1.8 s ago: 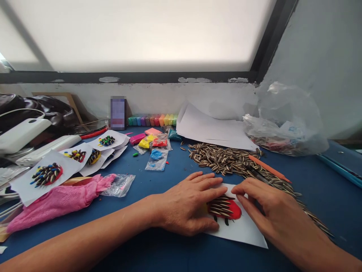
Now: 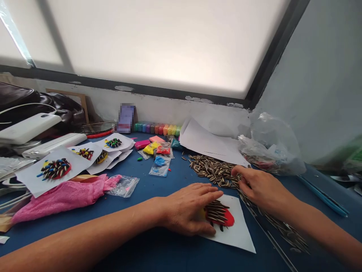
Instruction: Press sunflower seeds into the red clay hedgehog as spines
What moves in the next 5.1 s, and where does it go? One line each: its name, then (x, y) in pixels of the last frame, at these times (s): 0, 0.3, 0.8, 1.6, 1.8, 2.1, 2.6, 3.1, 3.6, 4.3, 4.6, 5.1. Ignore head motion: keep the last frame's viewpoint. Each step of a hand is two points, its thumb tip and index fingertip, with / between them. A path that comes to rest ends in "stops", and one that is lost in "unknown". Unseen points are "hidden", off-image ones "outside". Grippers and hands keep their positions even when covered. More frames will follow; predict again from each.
striped sunflower seed: (238, 178) (240, 191) (237, 199) (227, 208) (228, 208) (226, 208) (225, 209) (223, 209) (225, 206) hidden hidden hidden
striped sunflower seed: hidden hidden hidden hidden hidden hidden hidden hidden hidden hidden (243, 190) (231, 210)
right hand: (242, 179)/(233, 180) (240, 191)/(234, 191) (239, 203)/(230, 200) (233, 211)/(229, 215) (234, 211)/(230, 214) (232, 209)/(229, 215) (235, 208)/(230, 217) (232, 209)/(228, 215) (243, 195)/(240, 200) (232, 178)/(228, 183) (244, 189)/(240, 189) (241, 213)/(230, 212)

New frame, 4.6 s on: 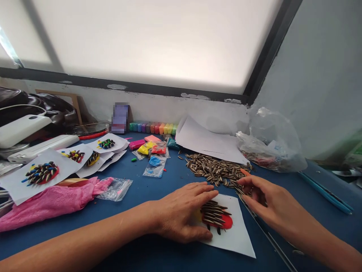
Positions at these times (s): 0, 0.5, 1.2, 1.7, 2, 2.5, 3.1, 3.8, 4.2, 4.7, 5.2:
striped sunflower seed: (240, 190) (227, 211) (224, 213) (222, 213) (221, 212) (221, 212) (222, 212) (225, 210) hidden hidden hidden
striped sunflower seed: hidden hidden hidden hidden hidden hidden hidden hidden hidden (235, 174) (240, 208)
left hand: (212, 245)/(220, 193) (211, 243)/(220, 195) (210, 243)/(219, 196) (209, 243)/(224, 205) (209, 243)/(224, 203) (210, 243)/(224, 206) (209, 244)/(225, 204) (212, 243)/(218, 191) stops
right hand: (241, 188)/(237, 188) (239, 214)/(227, 213) (234, 217)/(228, 220) (232, 216)/(225, 219) (231, 214)/(222, 217) (231, 215)/(225, 222) (233, 213)/(228, 217) (250, 191)/(246, 194) (235, 185)/(230, 188) (237, 176)/(234, 181) (237, 209)/(233, 214)

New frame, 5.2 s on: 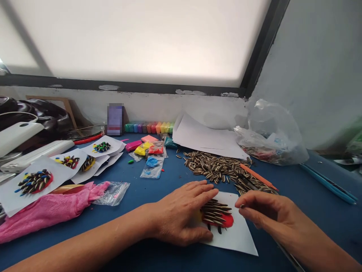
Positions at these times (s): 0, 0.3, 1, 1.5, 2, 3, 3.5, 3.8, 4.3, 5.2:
striped sunflower seed: (241, 207) (236, 212) (228, 218) (226, 216) (225, 217) (224, 216) (226, 214) hidden hidden hidden
left hand: (213, 244)/(219, 192) (212, 243)/(220, 193) (210, 245)/(224, 208) (211, 244)/(225, 207) (212, 244)/(228, 207) (211, 244)/(230, 206) (212, 244)/(219, 188) (213, 245)/(219, 195) (213, 245)/(219, 195) (211, 243)/(228, 201)
right hand: (238, 207)/(234, 212) (241, 214)/(230, 216) (236, 218)/(232, 223) (233, 216)/(228, 221) (233, 216)/(227, 221) (232, 215)/(227, 221) (245, 192)/(240, 197) (232, 179)/(226, 182) (230, 178)/(230, 184) (237, 223)/(231, 225)

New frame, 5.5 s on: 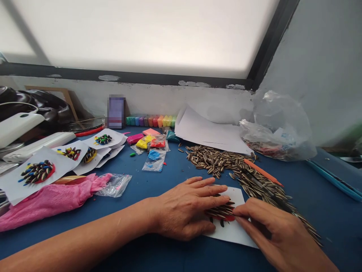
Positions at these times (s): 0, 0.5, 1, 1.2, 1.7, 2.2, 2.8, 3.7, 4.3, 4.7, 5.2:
right hand: (239, 216)/(231, 218) (238, 215)/(231, 219) (237, 213)/(229, 221) (235, 213)/(228, 221) (249, 205)/(246, 210) (236, 172)/(235, 177) (235, 169)/(231, 170) (247, 224)/(235, 219) (241, 223)/(232, 225) (240, 223)/(231, 223) (239, 219)/(230, 221)

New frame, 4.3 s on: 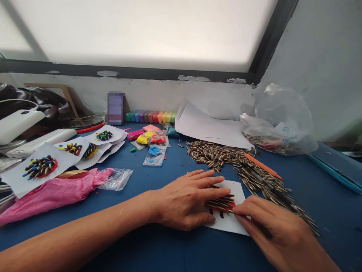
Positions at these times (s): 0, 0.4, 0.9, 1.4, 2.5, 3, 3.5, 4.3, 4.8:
left hand: (214, 225)/(232, 193) (214, 225)/(235, 198) (214, 224)/(236, 201) (213, 223)/(236, 203) (213, 224)/(223, 179) (215, 224)/(228, 185) (215, 224)/(228, 185) (189, 175)/(212, 162) (192, 178)/(205, 176)
right hand: (240, 214)/(232, 216) (239, 214)/(230, 214) (239, 210)/(229, 213) (237, 210)/(228, 215) (260, 193)/(254, 195) (243, 208)/(231, 186) (237, 217)/(226, 192) (259, 193)/(247, 176) (264, 184)/(255, 176)

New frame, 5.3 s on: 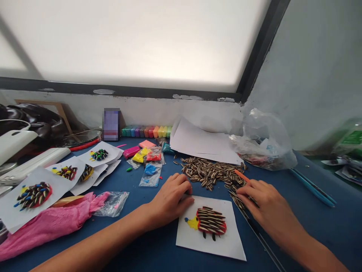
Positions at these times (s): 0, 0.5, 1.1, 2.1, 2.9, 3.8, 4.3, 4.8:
white paper card with red clay hedgehog: (210, 224) (205, 218) stops
striped sunflower seed: hidden hidden (236, 212) (224, 213) (218, 214) (218, 213) (216, 210) (216, 210)
left hand: (191, 198)/(191, 197) (187, 192)/(186, 194) (200, 206)/(202, 197) (203, 243)/(213, 201) (202, 242)/(217, 209) stops
right hand: (239, 192)/(236, 197) (232, 185)/(232, 194) (234, 206)/(224, 204) (229, 215)/(224, 219) (223, 213)/(218, 220) (223, 214)/(221, 220) (225, 216)/(214, 215) (234, 202)/(227, 201)

